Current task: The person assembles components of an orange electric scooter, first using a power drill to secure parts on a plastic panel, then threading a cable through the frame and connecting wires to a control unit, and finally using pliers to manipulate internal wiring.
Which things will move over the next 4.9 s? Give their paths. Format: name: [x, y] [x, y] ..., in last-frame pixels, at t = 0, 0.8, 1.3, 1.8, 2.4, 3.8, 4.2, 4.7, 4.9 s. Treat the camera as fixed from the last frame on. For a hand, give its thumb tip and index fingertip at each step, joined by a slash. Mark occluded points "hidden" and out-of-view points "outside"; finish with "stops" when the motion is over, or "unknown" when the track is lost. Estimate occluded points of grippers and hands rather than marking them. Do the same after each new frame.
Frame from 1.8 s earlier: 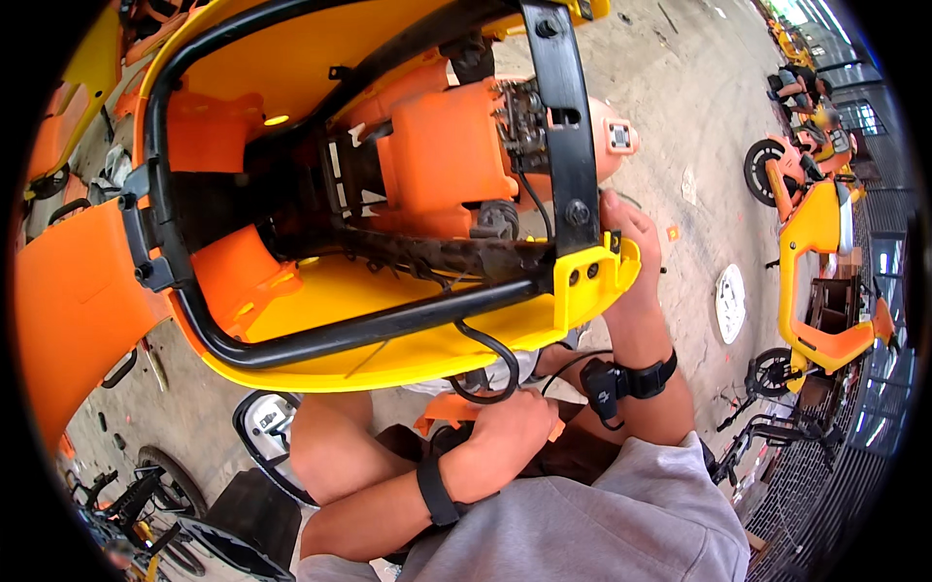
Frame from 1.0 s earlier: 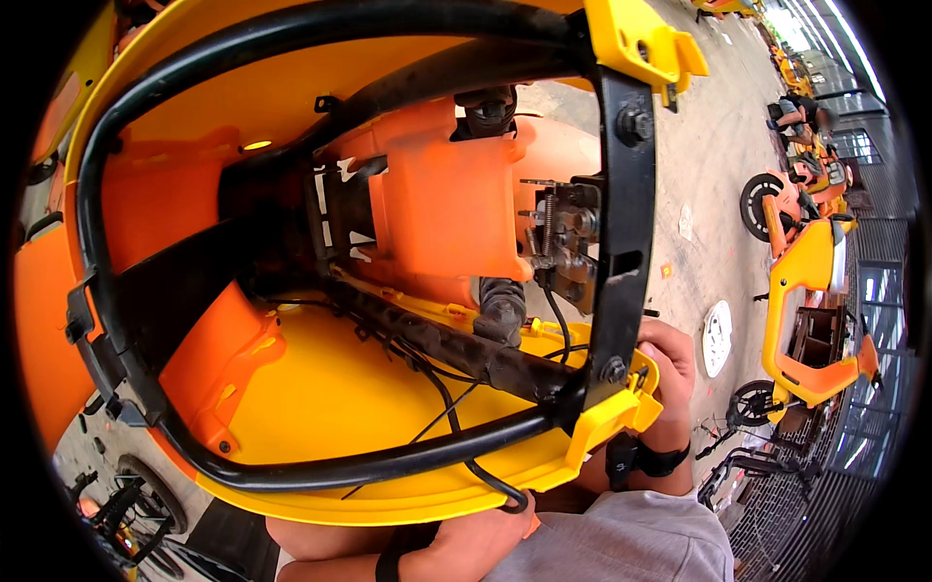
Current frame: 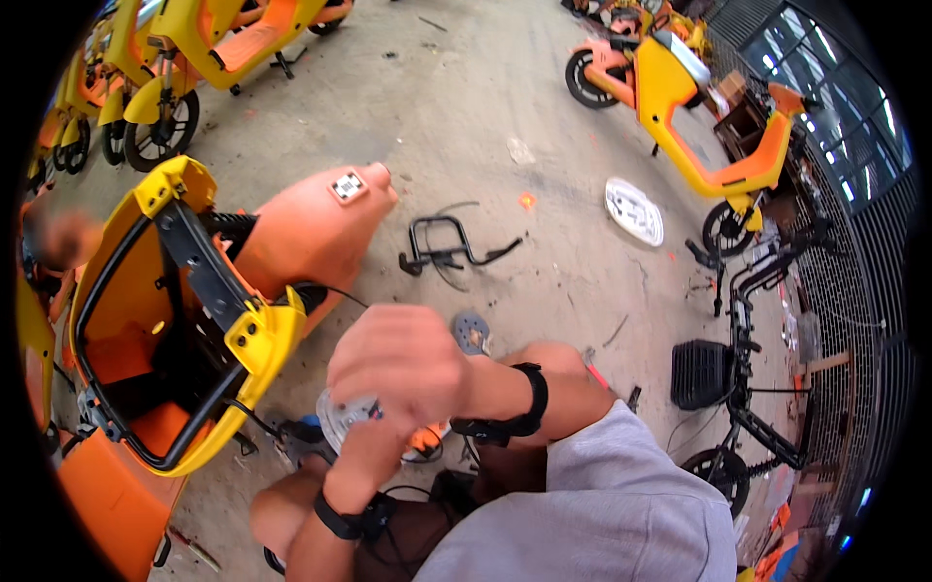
orange plastic panel with black module: [422, 436] [407, 434] [418, 432] [421, 430] [422, 430] [350, 439] [344, 457] [376, 435] [398, 407]
thin black cable: [344, 294] [344, 294] [344, 294] [344, 294] [350, 303] [342, 316] [348, 308] [343, 264] [337, 270]
left hand: [400, 445]/[410, 425] [380, 446]/[388, 430] [393, 444]/[401, 429] [397, 444]/[407, 427] [393, 444]/[402, 424] [305, 447]/[298, 436] [293, 430]/[288, 431] [309, 443]/[306, 433] [347, 426]/[348, 423]
right hand: [368, 374]/[350, 386] [424, 577]/[423, 559] outside [408, 558]/[374, 541] [320, 296]/[314, 301] [309, 306]/[298, 307] [331, 274]/[323, 289] [338, 274]/[320, 284] [342, 273]/[325, 277]

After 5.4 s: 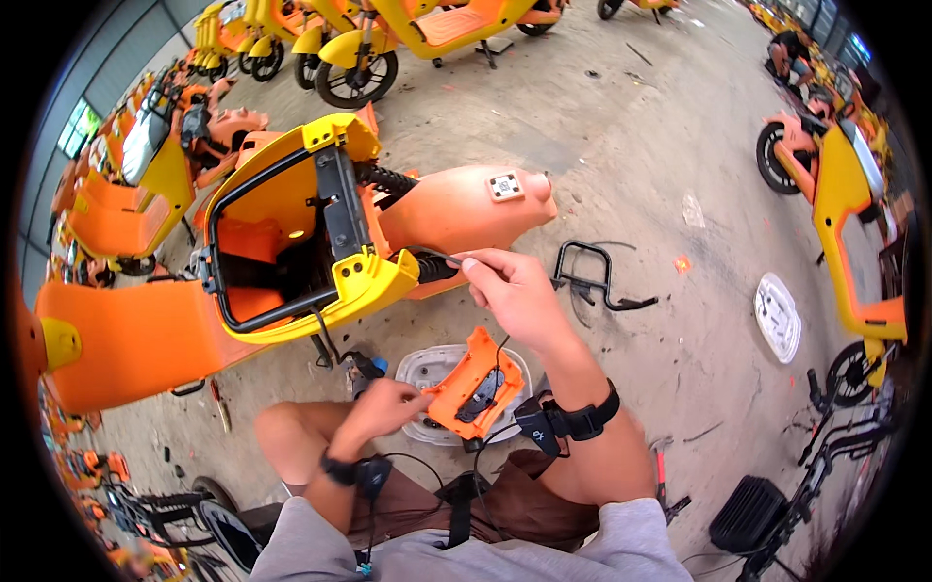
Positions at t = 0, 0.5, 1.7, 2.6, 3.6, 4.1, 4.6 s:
thin black cable: [473, 269] [440, 263] [440, 278] [412, 257] [406, 260] stops
left hand: [420, 390]/[410, 396] [338, 282]/[346, 257] [350, 286]/[358, 259] [355, 304]/[341, 279] [350, 301]/[340, 300] stops
right hand: [472, 260]/[456, 257] [445, 256]/[431, 254] [437, 286]/[439, 279] [414, 280]/[401, 246] [406, 276]/[387, 244] stops

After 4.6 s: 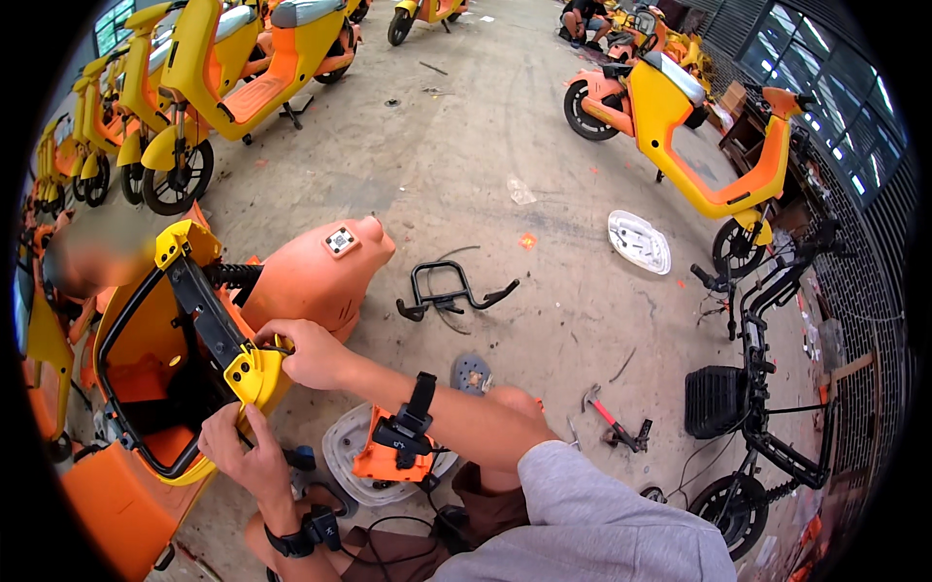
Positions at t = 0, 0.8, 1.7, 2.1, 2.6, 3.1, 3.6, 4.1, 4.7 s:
orange plastic panel with black module: [389, 451] [389, 451] [389, 451] [389, 451] [389, 451] [389, 451] [389, 451] [401, 434] [390, 440]
thin black cable: [277, 346] [292, 338] [286, 326] [288, 331] [287, 330] [351, 377] [336, 382] [331, 349] [331, 349]
left hand: [247, 411]/[240, 410] [250, 413]/[243, 409] [250, 414]/[242, 410] [255, 414]/[244, 408] [192, 428]/[187, 409] [211, 377]/[211, 372] [224, 379]/[225, 383] [232, 369]/[231, 376] [226, 374]/[226, 380]
right hand: [289, 362]/[263, 343] [291, 348]/[285, 334] [287, 307]/[287, 310] [287, 311]/[285, 309] [296, 313]/[288, 323] [276, 318]/[269, 338] [284, 307]/[273, 326] [419, 416]/[422, 416] [421, 418]/[416, 422]

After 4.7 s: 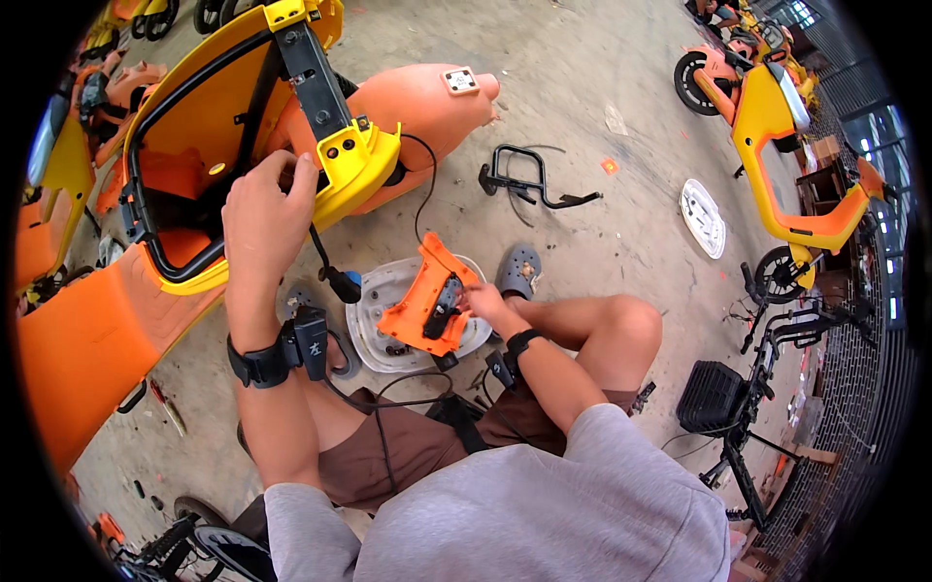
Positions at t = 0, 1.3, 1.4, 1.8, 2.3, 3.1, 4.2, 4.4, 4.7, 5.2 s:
orange plastic panel with black module: [431, 301] [448, 291] [444, 287] [445, 287] [437, 283] [453, 278] hidden hidden hidden hidden
thin black cable: [434, 170] [434, 170] [434, 170] [434, 170] [434, 170] [414, 195] [454, 144] [456, 146] [456, 160] [436, 164]
left hand: [313, 154]/[302, 167] [315, 184]/[308, 191] [315, 190]/[308, 194] [303, 252]/[297, 229] [383, 276]/[392, 268] [443, 225]/[449, 233] [482, 289]/[455, 302] [473, 290]/[446, 303] [424, 308]/[407, 289] [287, 203]/[302, 185]
right hand: [465, 291]/[458, 294] [468, 307]/[468, 301] [464, 302]/[459, 296] [439, 288]/[439, 294] [445, 220]/[441, 231] [452, 316]/[444, 296] [363, 174]/[359, 175] [367, 179]/[362, 180] [364, 177]/[356, 178] [357, 182]/[338, 178]

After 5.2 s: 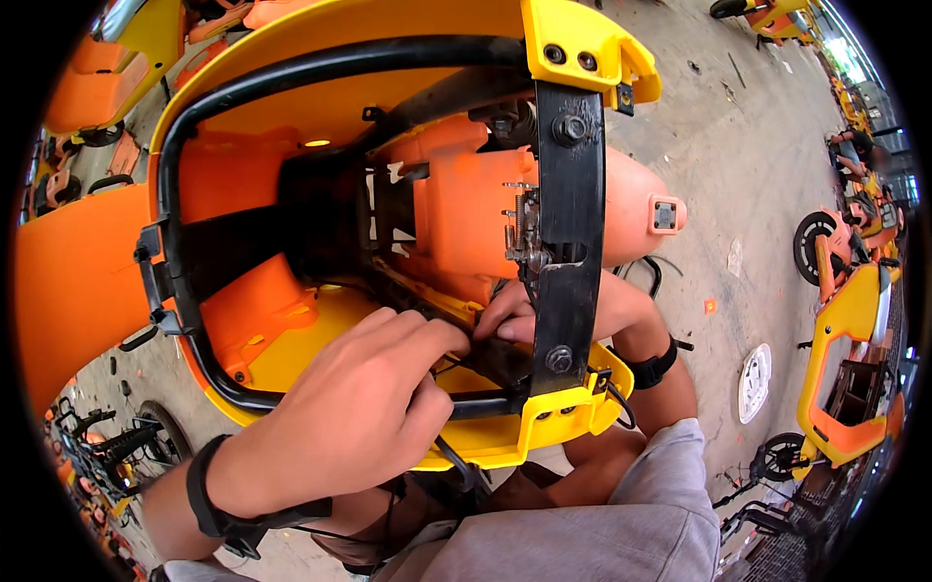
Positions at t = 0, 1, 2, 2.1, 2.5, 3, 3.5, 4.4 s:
left hand: [424, 379]/[451, 349] [428, 368]/[466, 349] [430, 374]/[417, 372] [432, 372]/[420, 369] [435, 373]/[426, 367] [449, 371]/[445, 367] [449, 364]/[448, 359] [450, 360]/[447, 351]

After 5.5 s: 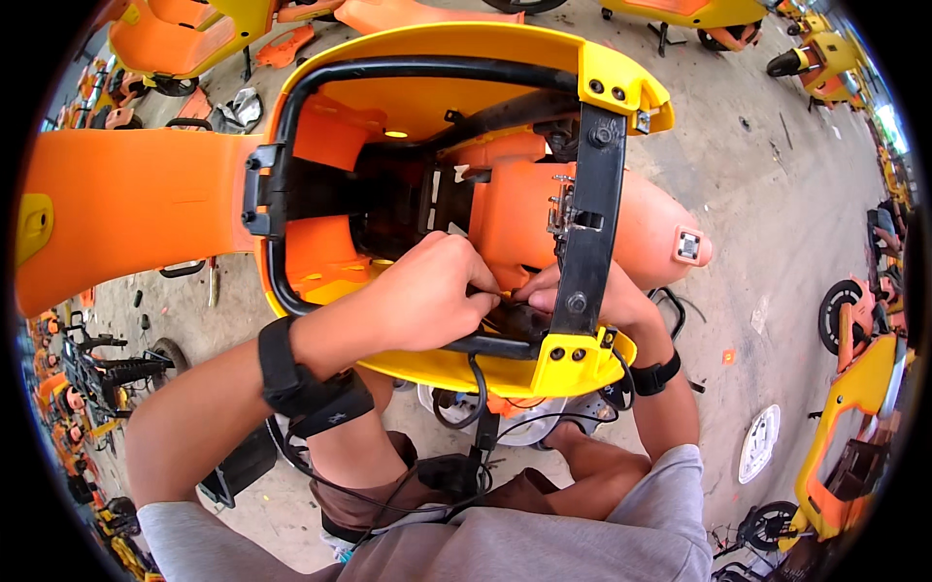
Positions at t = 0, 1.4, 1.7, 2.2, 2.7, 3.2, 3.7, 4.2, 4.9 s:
orange plastic panel with black module: hidden [647, 536] [647, 536] [647, 536] [605, 532] [556, 430] [512, 447] [537, 450] [600, 486]
thin black cable: [626, 377] [615, 355] [632, 356] [574, 373] [542, 388] [562, 388] [608, 377] [641, 354] [685, 341]
left hand: [484, 304]/[488, 297] [490, 247]/[491, 230] [456, 342]/[468, 325] [559, 446]/[562, 438] [581, 424]/[588, 413] [593, 429]/[597, 417] [587, 451]/[584, 439] [585, 449]/[589, 431] [577, 433]/[584, 423]
right hand: [537, 306]/[529, 282] [651, 340]/[608, 346] [636, 364]/[598, 374] [594, 428]/[569, 413] [612, 363]/[602, 358] [529, 404]/[552, 377] [639, 340]/[619, 337] [664, 378]/[641, 379] [702, 363]/[674, 355]

